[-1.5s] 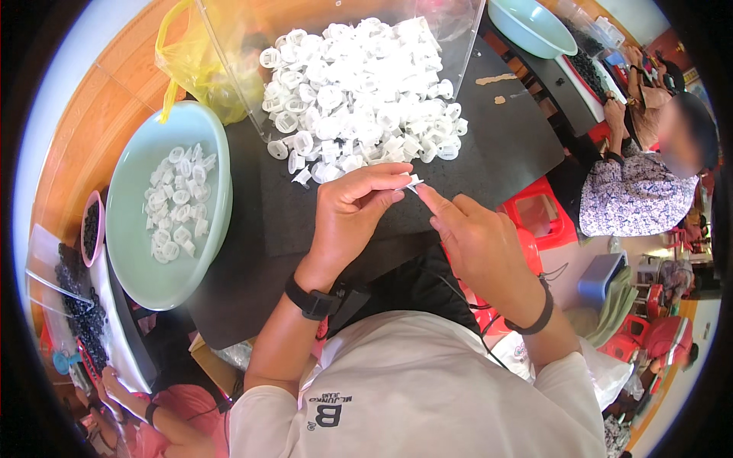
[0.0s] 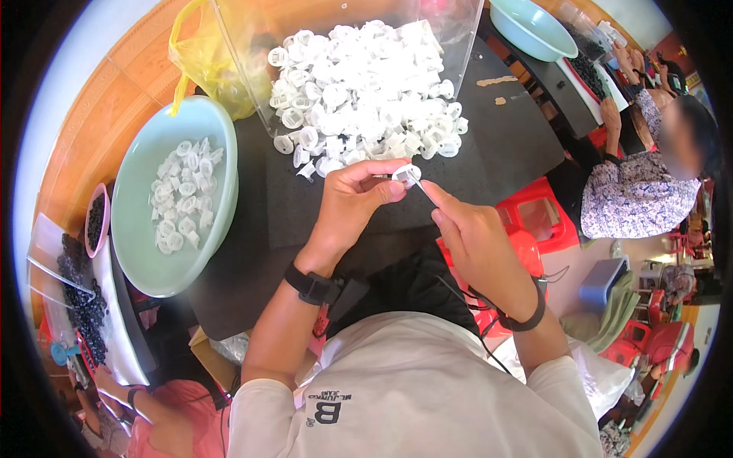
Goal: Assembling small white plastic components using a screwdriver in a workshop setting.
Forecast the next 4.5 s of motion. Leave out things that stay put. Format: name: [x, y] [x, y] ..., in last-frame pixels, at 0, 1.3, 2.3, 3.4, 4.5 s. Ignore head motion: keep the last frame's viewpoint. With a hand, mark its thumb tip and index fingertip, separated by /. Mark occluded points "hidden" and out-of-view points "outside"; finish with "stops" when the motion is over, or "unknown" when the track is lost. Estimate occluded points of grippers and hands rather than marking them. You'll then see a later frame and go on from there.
yellow-handled screwdriver: [438, 206] hidden [352, 234] [354, 266] [330, 298]
left hand: [399, 186]/[404, 163] [307, 201]/[308, 173] [327, 182]/[349, 195] [334, 217]/[363, 228] [307, 263]/[332, 258]
right hand: [437, 218]/[430, 185] [620, 434]/[593, 448] [457, 47]/[452, 39] [604, 121]/[602, 102] [595, 374]/[570, 374]

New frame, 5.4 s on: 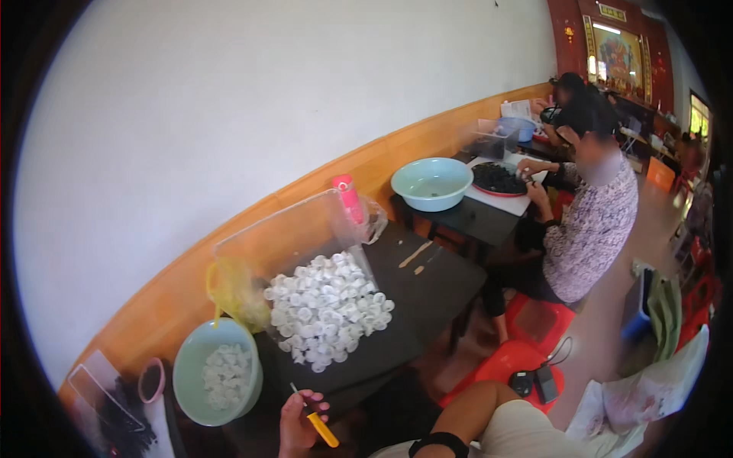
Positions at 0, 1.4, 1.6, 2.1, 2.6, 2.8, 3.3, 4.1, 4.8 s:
yellow-handled screwdriver: [314, 417] [315, 418] [321, 414] [331, 414] [332, 410] [329, 411] [317, 418] [299, 407] [321, 423]
folded white tissue: hidden hidden hidden hidden hidden hidden [402, 457] [338, 436] hidden
left hand: [298, 397]/[311, 391] [297, 397]/[311, 393] [303, 396]/[317, 390] [318, 392]/[331, 385] [319, 390]/[332, 383] [317, 392]/[329, 384] [301, 401]/[315, 394] [293, 409]/[310, 404] [304, 404]/[320, 400]
right hand: outside outside outside [415, 431]/[406, 436] [405, 451]/[400, 455] outside outside/[399, 456] [366, 449]/[339, 444] outside

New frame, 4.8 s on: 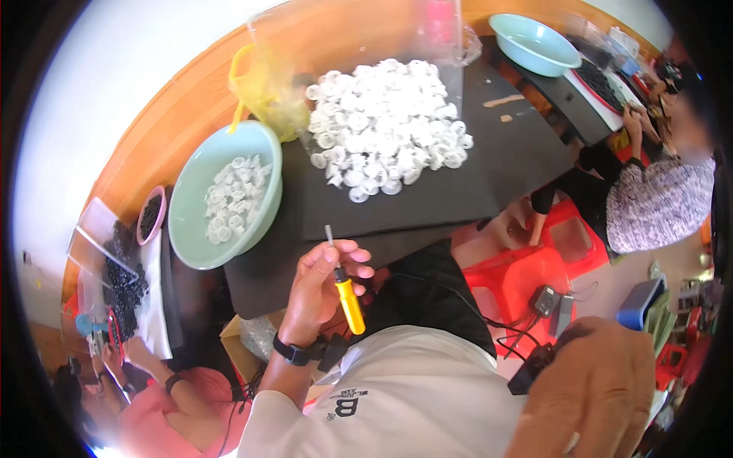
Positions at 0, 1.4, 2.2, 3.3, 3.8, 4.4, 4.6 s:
yellow-handled screwdriver: [344, 282] [332, 237] [319, 234] [468, 262] [469, 257] [453, 213] [458, 212]
folded white tissue: hidden [484, 90] [438, 76] hidden hidden hidden hidden
small white plastic component: hidden hidden hidden hidden [358, 173] [425, 219] [433, 232]
left hand: [327, 250]/[348, 246] [311, 209]/[333, 216] [295, 208]/[318, 208] [371, 201]/[371, 181] [350, 184]/[351, 172] [417, 218]/[425, 208] [434, 222]/[439, 213]
right hand: outside [498, 99]/[494, 96] [475, 83]/[462, 69] [454, 270]/[446, 256] [449, 265]/[448, 250] [432, 226]/[433, 207] [439, 227]/[439, 214]

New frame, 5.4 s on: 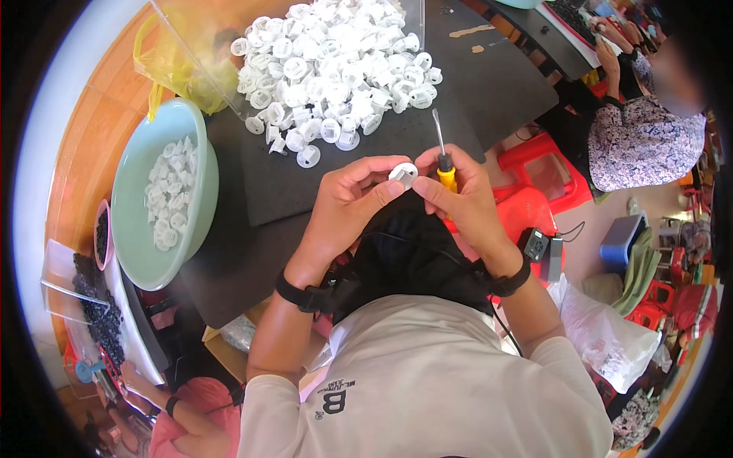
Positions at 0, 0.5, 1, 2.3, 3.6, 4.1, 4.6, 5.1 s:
yellow-handled screwdriver: [446, 167] [443, 167] [461, 205] [444, 206] [463, 212] [487, 203] [466, 204] [456, 204]
small white plastic component: [403, 175] [407, 175] [399, 172] [404, 177] [416, 195] [409, 182] stops
left hand: [401, 188]/[406, 162] [406, 186]/[406, 158] [395, 182]/[399, 157] [401, 193]/[401, 163] [412, 207]/[416, 179] [406, 191]/[411, 169] [401, 187]/[406, 162] [406, 193]/[409, 166]
right hand: [415, 181]/[419, 173] [417, 178]/[421, 176] [453, 207]/[444, 198] [446, 214]/[429, 181] [463, 213]/[441, 189] [485, 223]/[467, 192] [471, 217]/[454, 183] [463, 216]/[442, 183]

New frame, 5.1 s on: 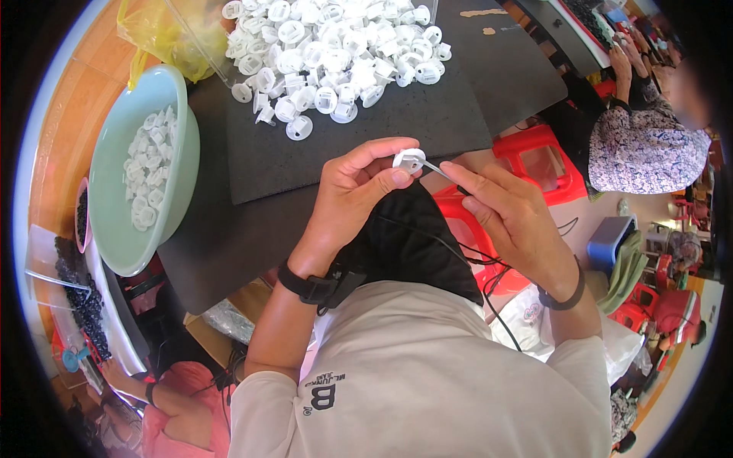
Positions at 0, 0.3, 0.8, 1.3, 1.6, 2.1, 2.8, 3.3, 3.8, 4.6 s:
yellow-handled screwdriver: [464, 190] [462, 191] [453, 191] [473, 192] [464, 188] [462, 191] [492, 178] [426, 141] [452, 168] [436, 199]
small white plastic component: [409, 161] [410, 162] [412, 169] [408, 163] [410, 165] [412, 165] [414, 173] [406, 169] [392, 157] [392, 157]
left hand: [408, 174]/[413, 144] [409, 175]/[413, 143] [409, 179]/[417, 148] [410, 175]/[414, 144] [410, 178]/[414, 145] [409, 180]/[414, 146] [412, 185]/[421, 158] [400, 171]/[403, 149] [387, 166]/[388, 134] [388, 166]/[391, 138]
right hand: [469, 204]/[451, 166] [469, 207]/[450, 167] [467, 208]/[448, 175] [480, 207]/[463, 174] [474, 208]/[456, 176] [472, 205]/[455, 173] [484, 205]/[465, 165] [416, 168]/[410, 124] [446, 186]/[439, 141] [438, 211]/[428, 175]

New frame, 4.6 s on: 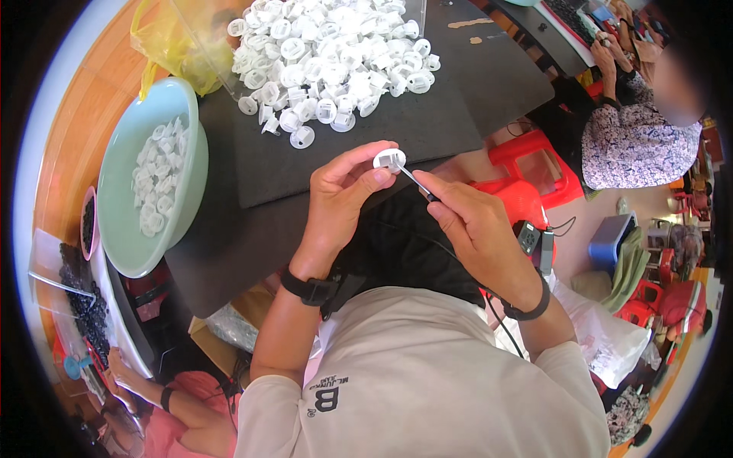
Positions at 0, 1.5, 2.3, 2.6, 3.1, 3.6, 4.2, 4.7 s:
yellow-handled screwdriver: [431, 197] [439, 202] [432, 201] [439, 199] [436, 206] [445, 202] [432, 201] [433, 198]
small white plastic component: [389, 161] [392, 164] [398, 172] [395, 168] [405, 178] [398, 169] [397, 167] [388, 162]
left hand: [386, 170]/[387, 144] [392, 180]/[388, 149] [395, 187]/[394, 156] [393, 187]/[390, 154] [400, 190]/[403, 163] [397, 185]/[398, 157] [396, 183]/[395, 156] [389, 179]/[386, 149]
right hand: [433, 208]/[422, 175] [443, 219]/[429, 184] [442, 212]/[424, 180] [451, 216]/[430, 182] [444, 216]/[426, 186] [451, 211]/[433, 182] [439, 211]/[422, 176] [437, 216]/[424, 175]

